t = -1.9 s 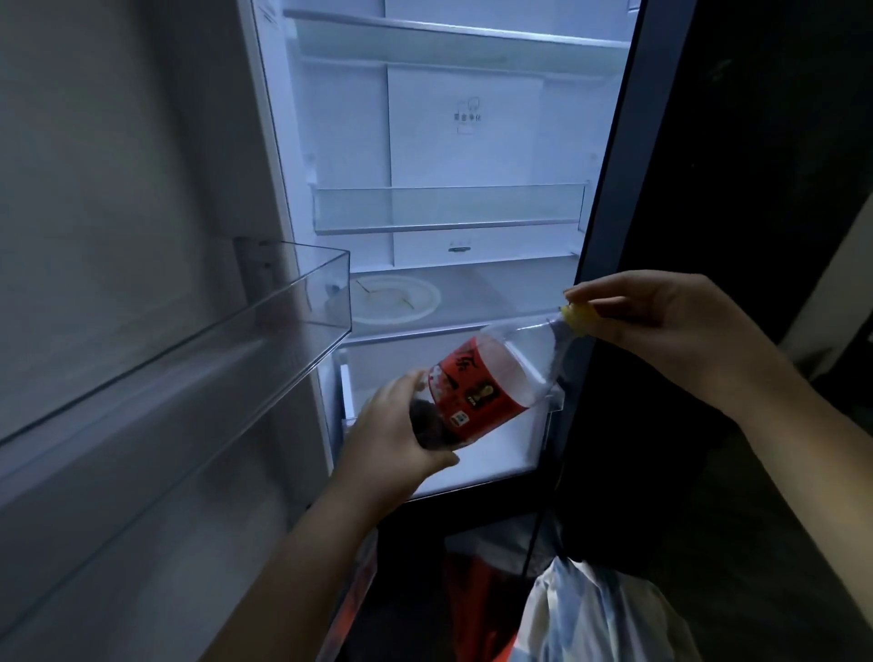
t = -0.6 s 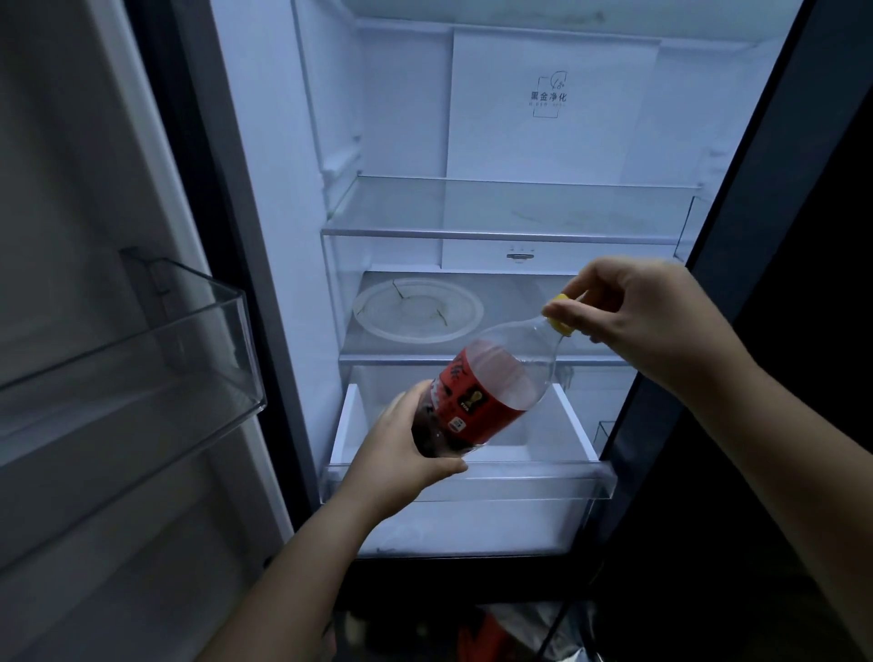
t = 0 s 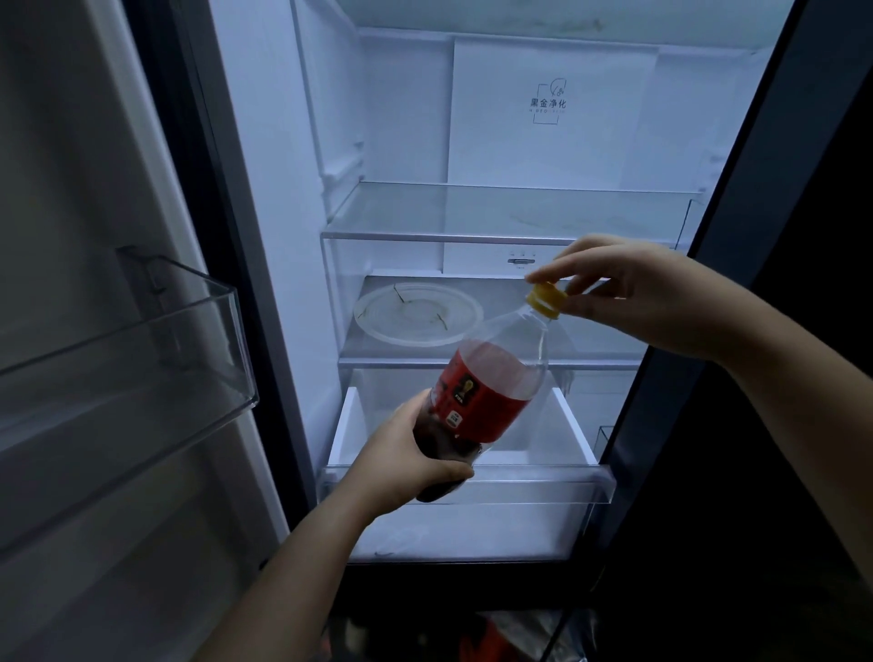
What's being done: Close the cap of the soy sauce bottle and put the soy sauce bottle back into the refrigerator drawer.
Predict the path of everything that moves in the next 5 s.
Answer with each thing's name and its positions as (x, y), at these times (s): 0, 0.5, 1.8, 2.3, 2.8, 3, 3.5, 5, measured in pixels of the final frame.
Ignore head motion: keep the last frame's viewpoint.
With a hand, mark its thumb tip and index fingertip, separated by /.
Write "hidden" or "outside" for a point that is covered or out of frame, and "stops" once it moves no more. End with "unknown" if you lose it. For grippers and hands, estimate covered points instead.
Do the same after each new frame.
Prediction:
plastic bottle with red label: (484, 390) (500, 399) (490, 390) (479, 395) (489, 397) (495, 402) (507, 407) (471, 430)
yellow bottle cap: (547, 299) (574, 318) hidden hidden hidden hidden hidden (536, 422)
left hand: (468, 473)/(459, 402) (471, 479)/(468, 407) (458, 474)/(464, 414) (450, 478)/(457, 418) (455, 479)/(461, 413) (458, 481)/(465, 407) (467, 481)/(467, 407) (435, 467)/(437, 416)
right hand: (554, 301)/(526, 283) (589, 319)/(551, 287) (528, 277)/(563, 300) (508, 293)/(548, 300) (521, 290)/(555, 303) (546, 291)/(577, 311) (563, 303)/(576, 309) (537, 465)/(541, 469)

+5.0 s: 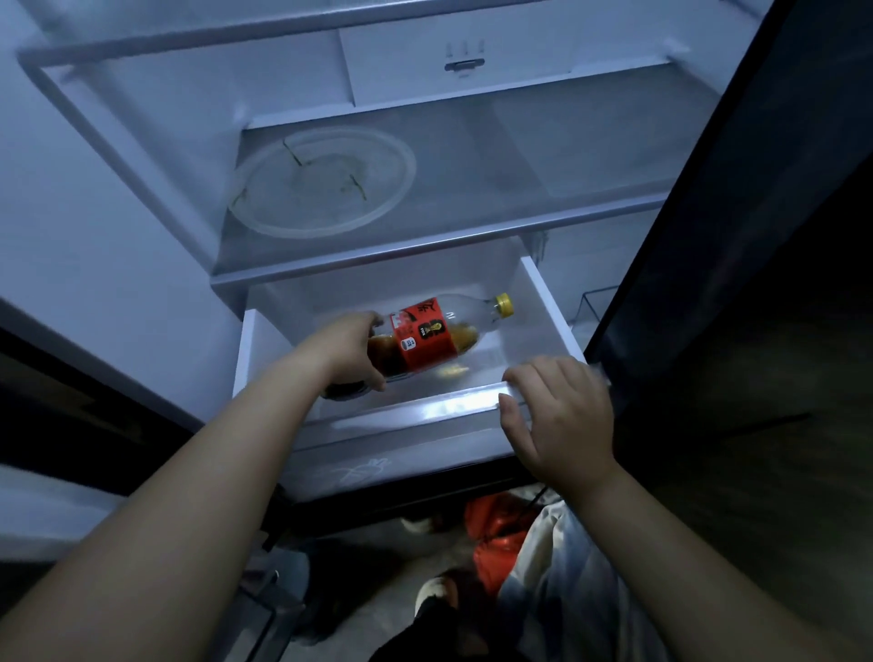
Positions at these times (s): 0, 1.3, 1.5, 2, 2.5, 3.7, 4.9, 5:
plastic bottle with red label: (420, 337) (414, 362) (391, 298) stops
yellow bottle cap: (503, 304) (485, 350) (485, 364) hidden hidden hidden hidden hidden
clear refrigerator drawer: (426, 407) (426, 407) (426, 407) (422, 413) (427, 410) (407, 306) (429, 280) (429, 280)
left hand: (384, 386)/(379, 318) (405, 345)/(381, 303) (401, 342)/(383, 317) (381, 472)/(359, 411) (395, 463)/(358, 413) (383, 329)/(345, 277) outside/(230, 559) outside/(158, 644)
right hand: (505, 383)/(512, 381) (507, 383)/(510, 380) (506, 383)/(511, 381) (496, 429)/(510, 376) (480, 433)/(511, 377) (444, 306)/(473, 252) (324, 539)/(327, 475) (269, 627)/(263, 556)

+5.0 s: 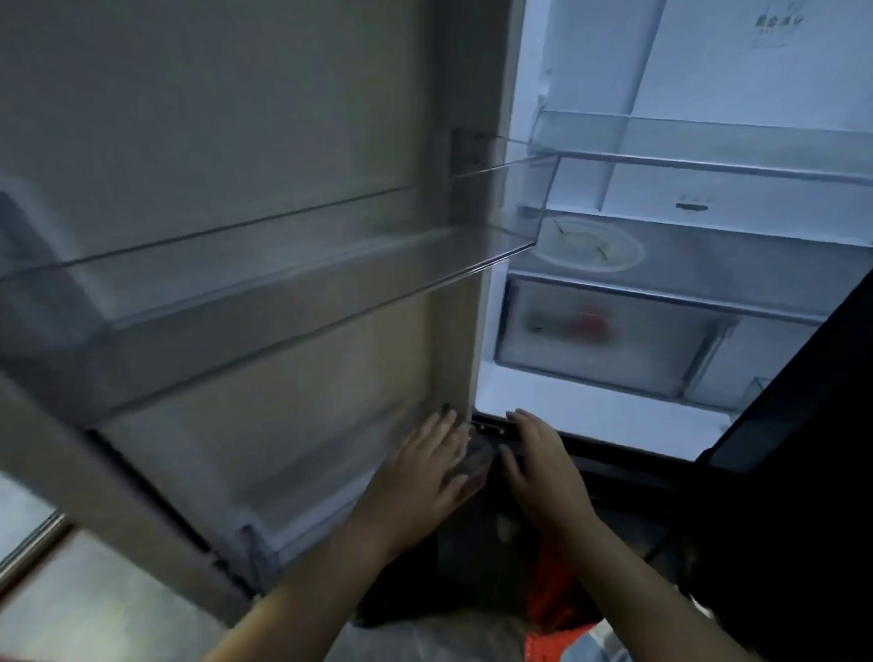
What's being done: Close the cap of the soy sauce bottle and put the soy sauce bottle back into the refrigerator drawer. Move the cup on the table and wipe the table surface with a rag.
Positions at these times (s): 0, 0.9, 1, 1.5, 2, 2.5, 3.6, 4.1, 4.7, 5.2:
black refrigerator door: (259, 293) (339, 338) (340, 354) (355, 386) (404, 459) (680, 507) (841, 262) (767, 203) (720, 143) outside
left hand: (469, 469)/(462, 414) outside/(315, 611) outside/(330, 641) outside outside outside (723, 485)/(732, 382) (721, 394)/(721, 310) (711, 359)/(717, 286) (744, 399)/(706, 330)
right hand: (502, 448)/(508, 411) (357, 647)/(367, 579) (369, 652)/(377, 583) outside/(433, 602) outside/(513, 656) outside (829, 543)/outside (761, 438)/(822, 375) (754, 381)/(807, 322) (835, 430)/(871, 350)

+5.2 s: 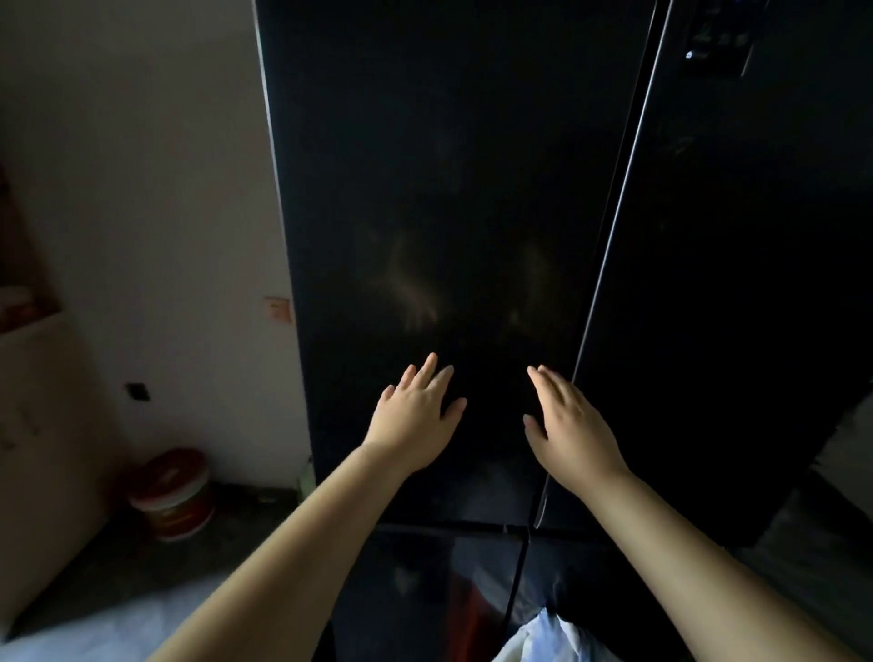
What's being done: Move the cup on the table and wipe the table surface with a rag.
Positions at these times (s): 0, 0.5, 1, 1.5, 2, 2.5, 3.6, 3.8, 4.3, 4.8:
left hand: (464, 398)/(450, 359) (164, 638)/(136, 554) unknown
right hand: (522, 412)/(532, 361) (257, 582)/(263, 500) unknown

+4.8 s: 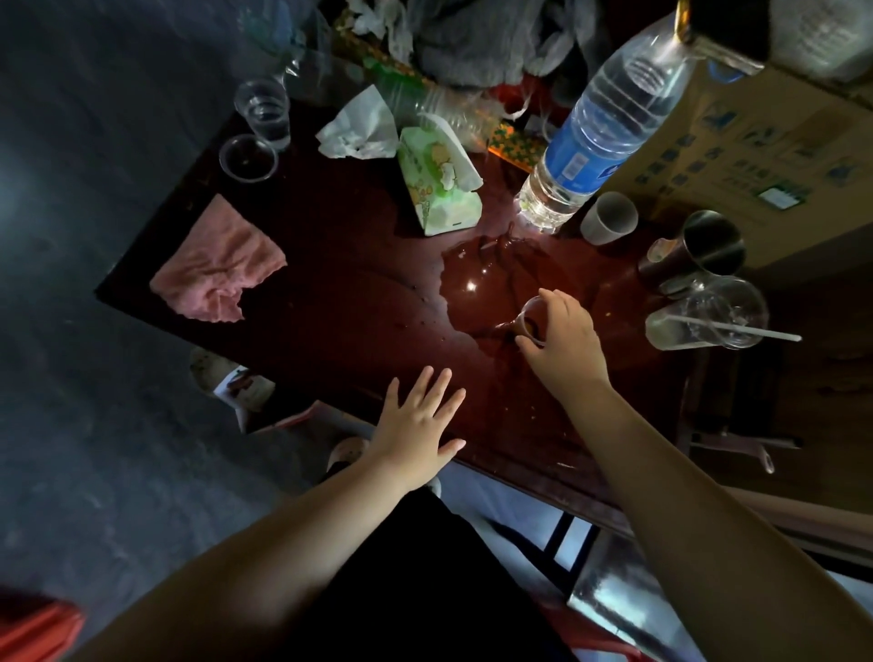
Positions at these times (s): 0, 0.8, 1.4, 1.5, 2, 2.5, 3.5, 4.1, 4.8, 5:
small clear cup of dark liquid: (529, 321) (608, 348) (665, 397) stops
pink rag: (217, 262) (217, 262) (217, 262) (217, 262) (217, 262) (217, 262) (221, 259) (341, 307) (378, 301) (397, 293)
left hand: (463, 435)/(461, 383) (464, 440)/(463, 383) (469, 446)/(464, 385) (469, 445)/(465, 385) (469, 446)/(463, 387) (401, 443)/(426, 395) (243, 320)/(242, 270) (374, 331)/(389, 299) (412, 317)/(397, 277) (433, 303)/(411, 268)
right hand: (520, 335)/(545, 289) (598, 359)/(636, 314) (657, 411)/(693, 374) (658, 411)/(693, 373) (568, 433)/(575, 398) (455, 461)/(467, 436) (282, 372)/(319, 331) (450, 403)/(494, 388) (500, 403)/(546, 409) (500, 404)/(546, 408)

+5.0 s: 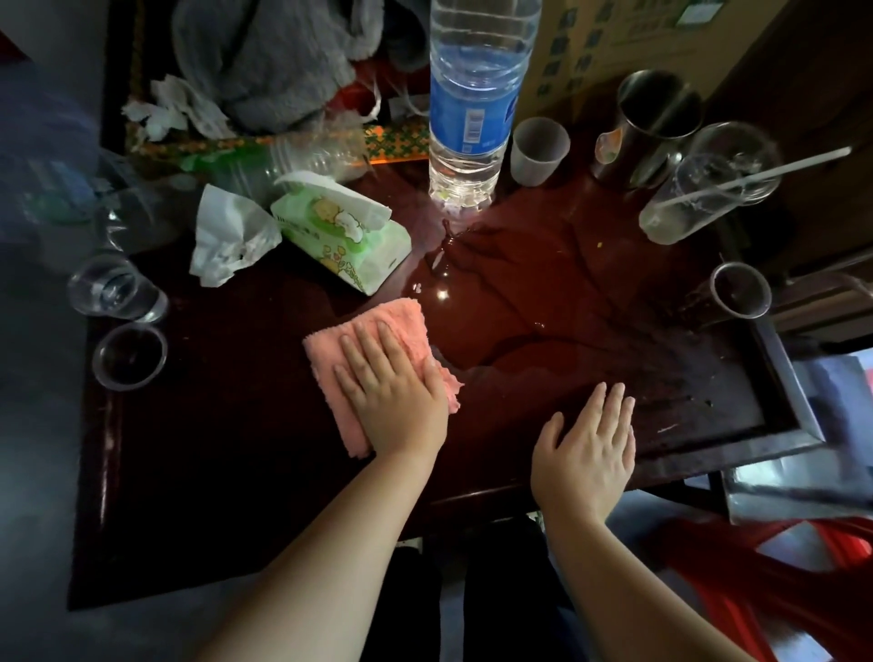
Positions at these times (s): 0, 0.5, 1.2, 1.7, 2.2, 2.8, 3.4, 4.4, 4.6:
pink rag: (381, 374) (389, 343) (410, 347) (429, 325) (435, 323) (437, 322) (449, 323) (522, 261) (523, 268)
left hand: (424, 361)/(377, 337) (423, 325)/(378, 301) (448, 333)/(408, 308) (468, 310)/(428, 281) (409, 358)/(389, 314) (372, 377)/(356, 336) stops
right hand: (561, 415)/(609, 386) (559, 414)/(607, 388) (561, 415)/(607, 389) (561, 413)/(607, 387) (562, 415)/(605, 387) (396, 323)/(419, 284) (421, 316)/(438, 313) (500, 255)/(503, 226) (493, 259)/(492, 230)

